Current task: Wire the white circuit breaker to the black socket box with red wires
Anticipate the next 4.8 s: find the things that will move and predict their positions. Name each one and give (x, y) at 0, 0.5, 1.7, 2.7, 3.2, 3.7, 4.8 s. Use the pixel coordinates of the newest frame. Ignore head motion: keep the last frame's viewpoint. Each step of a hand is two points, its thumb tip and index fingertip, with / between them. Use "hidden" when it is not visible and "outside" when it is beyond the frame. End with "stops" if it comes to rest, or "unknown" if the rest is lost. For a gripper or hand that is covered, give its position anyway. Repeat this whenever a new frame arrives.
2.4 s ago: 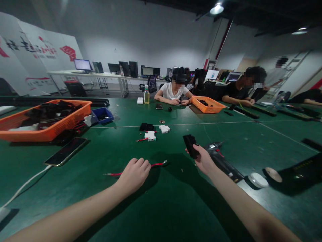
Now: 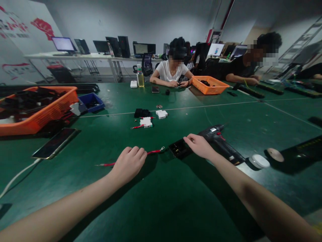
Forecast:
black socket box: (181, 149) (178, 148) (175, 151) (175, 152) (174, 152) (175, 153) (182, 166)
white circuit breaker with red wires: (132, 159) (132, 158) (132, 159) (133, 159) (133, 159) (132, 161) (137, 176)
left hand: (142, 157)/(143, 156) (143, 158)/(144, 156) (141, 158)/(145, 156) (141, 158)/(145, 154) (142, 158)/(145, 155) (147, 162)/(142, 158) (152, 176)/(150, 174)
right hand: (184, 138)/(186, 144) (185, 140)/(186, 147) (182, 141)/(186, 151) (184, 140)/(191, 150) (183, 142)/(184, 145) (182, 142)/(184, 145) (192, 148)/(197, 154)

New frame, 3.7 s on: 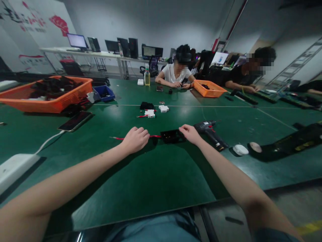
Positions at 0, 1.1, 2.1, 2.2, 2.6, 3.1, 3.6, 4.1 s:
black socket box: (172, 136) (177, 145) stops
white circuit breaker with red wires: (138, 137) (142, 148) (143, 147) (143, 146) stops
left hand: (150, 138)/(146, 137) (153, 149)/(151, 148) (155, 147)/(151, 147) stops
right hand: (179, 128)/(180, 132) (186, 132)/(190, 138) (182, 132)/(186, 136) (184, 130)/(185, 131) (184, 126)/(182, 123) (177, 132)/(172, 131) (176, 135)/(171, 134) (177, 135)/(171, 133)

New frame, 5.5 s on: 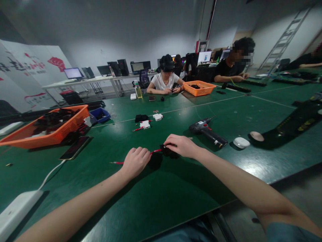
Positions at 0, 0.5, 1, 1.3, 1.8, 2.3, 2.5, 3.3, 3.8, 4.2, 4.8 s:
right hand: (168, 146)/(165, 146) (168, 146)/(166, 147) (167, 153)/(165, 149) (167, 157)/(164, 149) stops

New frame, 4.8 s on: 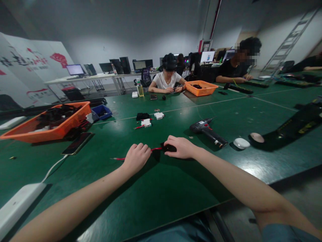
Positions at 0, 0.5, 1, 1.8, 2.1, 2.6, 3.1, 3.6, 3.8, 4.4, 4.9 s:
black cordless drill: (207, 132) (207, 132) (207, 132) (207, 132) (207, 132) (207, 132) (206, 133) (203, 132) (208, 133) (190, 138) (183, 139)
right hand: (166, 154)/(165, 146) (166, 154)/(165, 147) (166, 154)/(165, 147) (166, 154)/(165, 146) (166, 155)/(165, 146) (168, 151)/(165, 140) (198, 136)/(205, 134) (198, 133)/(203, 136) (198, 129)/(203, 133) (185, 131)/(179, 137) (179, 133)/(174, 144)

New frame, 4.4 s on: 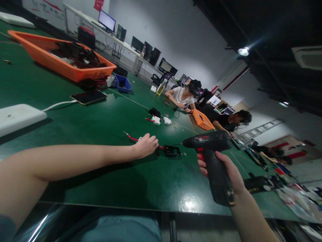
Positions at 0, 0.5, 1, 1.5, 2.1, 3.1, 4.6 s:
black cordless drill: (212, 158) (204, 155) (201, 155) (200, 155) (201, 155) (199, 154) (202, 159)
right hand: (212, 152)/(202, 153) (202, 150)/(193, 155) (198, 150)/(190, 152) (196, 149)/(190, 152) (197, 150)/(190, 154) (196, 149)/(189, 153) (198, 152)/(191, 159)

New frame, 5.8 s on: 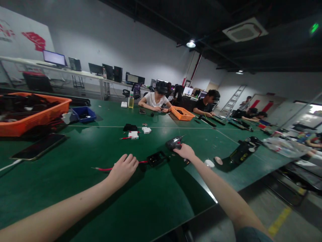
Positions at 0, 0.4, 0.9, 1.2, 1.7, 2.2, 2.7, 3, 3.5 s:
left hand: (131, 167)/(137, 163) (130, 167)/(136, 163) (133, 166)/(135, 165) (134, 166)/(134, 165) (140, 168)/(143, 159) (152, 213)/(159, 189) (152, 207)/(158, 187) stops
right hand: (174, 150)/(179, 150) (172, 148)/(174, 143) (160, 166)/(159, 151) (159, 165)/(157, 153) (158, 170)/(154, 157) (131, 234)/(121, 223) (130, 227)/(123, 216) stops

